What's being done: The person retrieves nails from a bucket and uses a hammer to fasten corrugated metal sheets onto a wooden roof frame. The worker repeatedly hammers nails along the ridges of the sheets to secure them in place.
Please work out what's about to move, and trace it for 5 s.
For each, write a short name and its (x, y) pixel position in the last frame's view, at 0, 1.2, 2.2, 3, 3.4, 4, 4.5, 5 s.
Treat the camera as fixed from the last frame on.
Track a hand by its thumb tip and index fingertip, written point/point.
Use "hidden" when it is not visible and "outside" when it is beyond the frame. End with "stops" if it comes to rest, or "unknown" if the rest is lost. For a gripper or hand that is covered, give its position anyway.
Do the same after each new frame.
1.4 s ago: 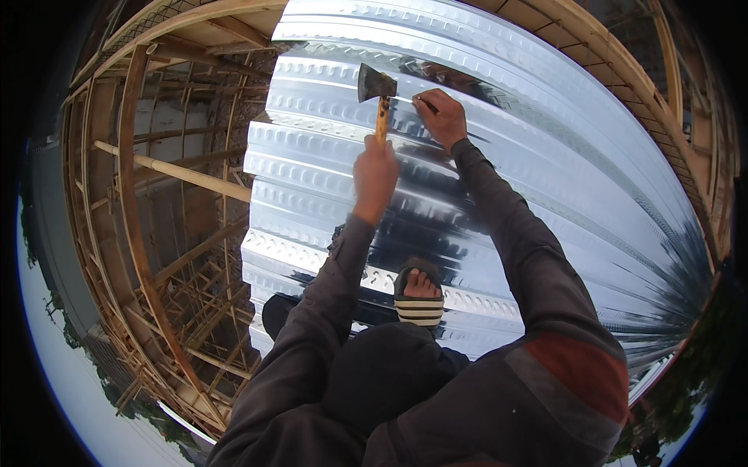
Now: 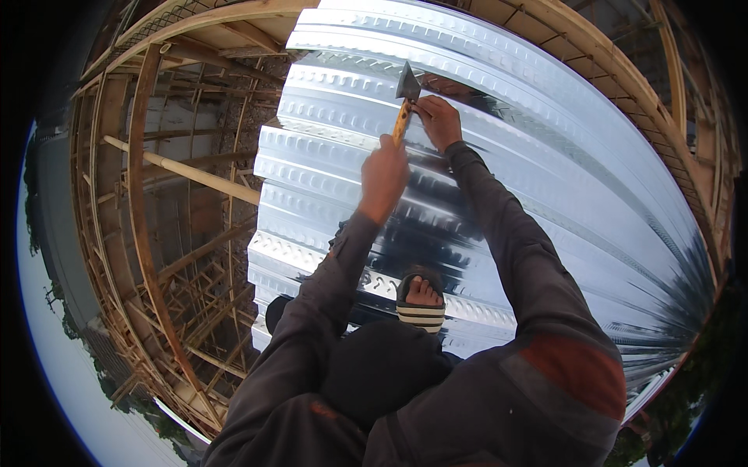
hatchet with yellow wooden handle: (404, 104) (400, 106) (402, 109) (387, 96) (381, 99) (376, 99) (396, 92) (402, 102)
left hand: (404, 142)/(390, 145) (397, 149)/(384, 148) (400, 150)/(386, 153) (398, 130)/(386, 138) (403, 133)/(390, 142) (396, 129)/(384, 143) (405, 132)/(391, 144) (404, 131)/(386, 146)
right hand: (416, 107)/(412, 103) (408, 109)/(409, 102) (412, 107)/(412, 102) (440, 128)/(440, 104) (446, 129)/(441, 107) (447, 125)/(441, 103) stops

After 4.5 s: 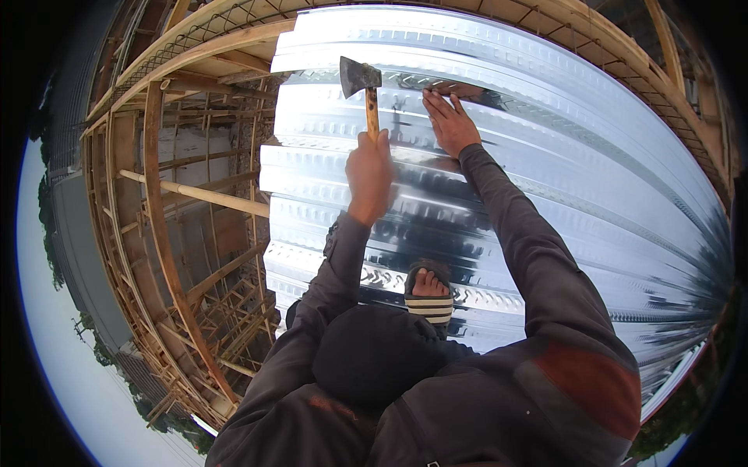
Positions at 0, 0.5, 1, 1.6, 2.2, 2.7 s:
hatchet with yellow wooden handle: (370, 97) (379, 105) (386, 83) (369, 87) (368, 110) (351, 89)
left hand: (385, 133)/(375, 147) (384, 132)/(372, 149) (393, 120)/(374, 129) (373, 116)/(358, 132) (373, 132)/(360, 150) (360, 127)/(352, 138)

